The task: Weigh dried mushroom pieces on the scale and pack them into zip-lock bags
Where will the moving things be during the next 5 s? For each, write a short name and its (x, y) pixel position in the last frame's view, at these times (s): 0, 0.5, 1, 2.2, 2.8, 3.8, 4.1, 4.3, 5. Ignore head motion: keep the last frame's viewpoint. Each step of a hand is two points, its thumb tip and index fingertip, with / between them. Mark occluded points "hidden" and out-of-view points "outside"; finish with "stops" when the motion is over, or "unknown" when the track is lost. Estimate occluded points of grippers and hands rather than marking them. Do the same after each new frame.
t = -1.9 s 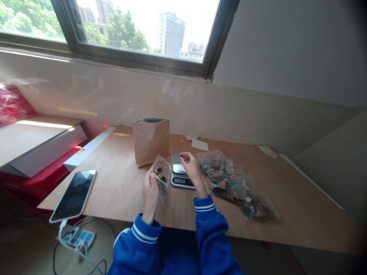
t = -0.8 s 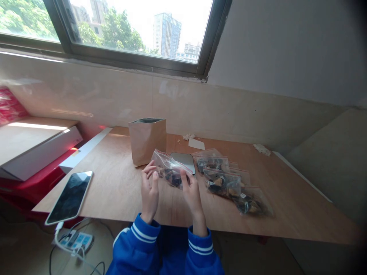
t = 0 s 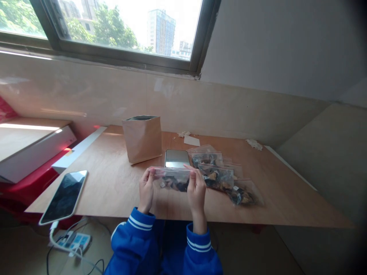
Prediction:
clear zip-lock bag: (171, 180) (178, 176) (171, 181) (170, 180) (170, 182) (169, 184) stops
left hand: (155, 170)/(161, 169) (158, 172)/(163, 168) (153, 170)/(155, 169) (154, 173)/(154, 172) (155, 173)/(156, 173) (159, 176)/(159, 176) (160, 178)/(161, 177) (161, 178)/(161, 177) (164, 181)/(163, 180)
right hand: (192, 172)/(183, 167) (199, 172)/(191, 170) (193, 172)/(186, 172) (186, 173)/(185, 173) (186, 173)/(185, 173) (181, 175)/(180, 175) (178, 176)/(178, 175) (179, 176)/(179, 176) (177, 177)/(176, 179)

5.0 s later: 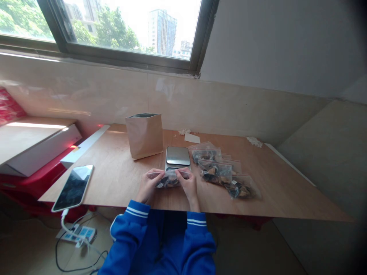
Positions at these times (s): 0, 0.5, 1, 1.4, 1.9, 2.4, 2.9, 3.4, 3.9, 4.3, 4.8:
left hand: (165, 174)/(164, 174) (166, 173)/(165, 173) (163, 171)/(163, 171) (166, 173)/(167, 173) (162, 172)/(162, 172) (163, 173)/(166, 174) (162, 173)/(165, 173) (161, 171)/(162, 172) (165, 173)/(165, 173) (160, 171)/(161, 172) (151, 168)/(155, 173)
right hand: (177, 171)/(176, 172) (168, 173)/(165, 173) (173, 171)/(170, 173) (172, 169)/(168, 175) (168, 172)/(166, 173) (171, 171)/(166, 174) (176, 170)/(171, 173) (177, 171)/(173, 175) (177, 171)/(173, 176) (179, 171)/(176, 175) (180, 171)/(177, 175)

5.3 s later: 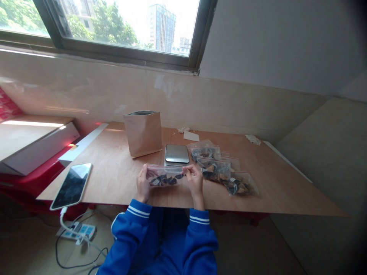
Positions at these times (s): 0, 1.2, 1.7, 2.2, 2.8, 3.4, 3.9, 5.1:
clear zip-lock bag: (166, 176) (213, 178) (213, 179) (213, 179) (213, 179) (163, 154) (159, 161) (168, 168)
right hand: (184, 167)/(184, 172) (218, 173)/(218, 168) (220, 175)/(218, 169) (220, 175)/(218, 172) (217, 174)/(218, 175) (169, 159)/(168, 157) (164, 164)/(157, 165) (180, 163)/(180, 164)

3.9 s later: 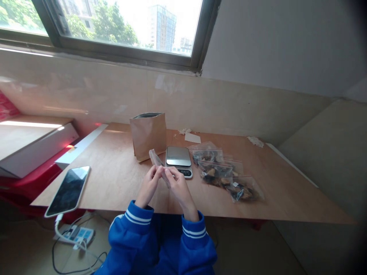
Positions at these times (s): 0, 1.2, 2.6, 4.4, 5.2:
clear zip-lock bag: (159, 166) (169, 173) (156, 159) stops
handful of dried mushroom pieces: hidden hidden (154, 157) (155, 119) (142, 119)
left hand: (163, 168)/(164, 171) (158, 170)/(156, 177) (149, 155)/(157, 156) stops
right hand: (166, 168)/(158, 169) (182, 167)/(181, 168) (151, 158)/(152, 156) (152, 117)/(152, 117) (135, 118)/(142, 120)

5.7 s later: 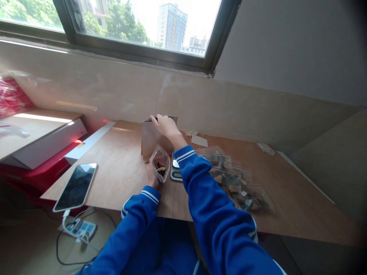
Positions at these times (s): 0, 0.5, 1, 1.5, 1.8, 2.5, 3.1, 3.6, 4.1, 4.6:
clear zip-lock bag: (161, 164) (161, 166) (165, 167) (166, 170) (165, 169) (163, 168) stops
handful of dried mushroom pieces: (161, 168) (162, 169) (164, 173) (162, 174) (162, 176) (164, 164) (177, 115) (161, 114) (153, 122) hidden
right hand: (151, 117)/(157, 122) (158, 122)/(155, 125) (170, 185)/(161, 173) (163, 181)/(158, 171) (164, 182)/(156, 170) (158, 167)/(156, 165) (170, 112)/(170, 111) (157, 115)/(156, 115) (153, 119)/(159, 127) (158, 117)/(158, 122)

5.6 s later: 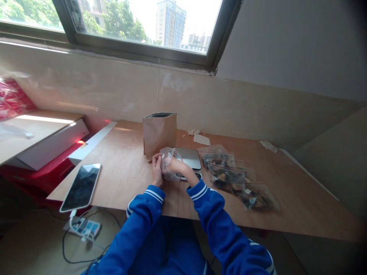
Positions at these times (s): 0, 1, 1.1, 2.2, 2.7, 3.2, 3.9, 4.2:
clear zip-lock bag: (169, 164) (164, 163) (164, 163) (164, 164) (171, 166) (170, 179) (174, 162) (162, 166)
small dried mushroom bits: hidden (165, 156) (167, 142) hidden hidden hidden hidden hidden
right hand: (163, 172)/(161, 169) (170, 159)/(163, 157) (172, 141)/(165, 140) (168, 121)/(167, 120) (177, 147)/(171, 151) (180, 158)/(175, 161) (182, 169)/(177, 179) (201, 171)/(199, 171)

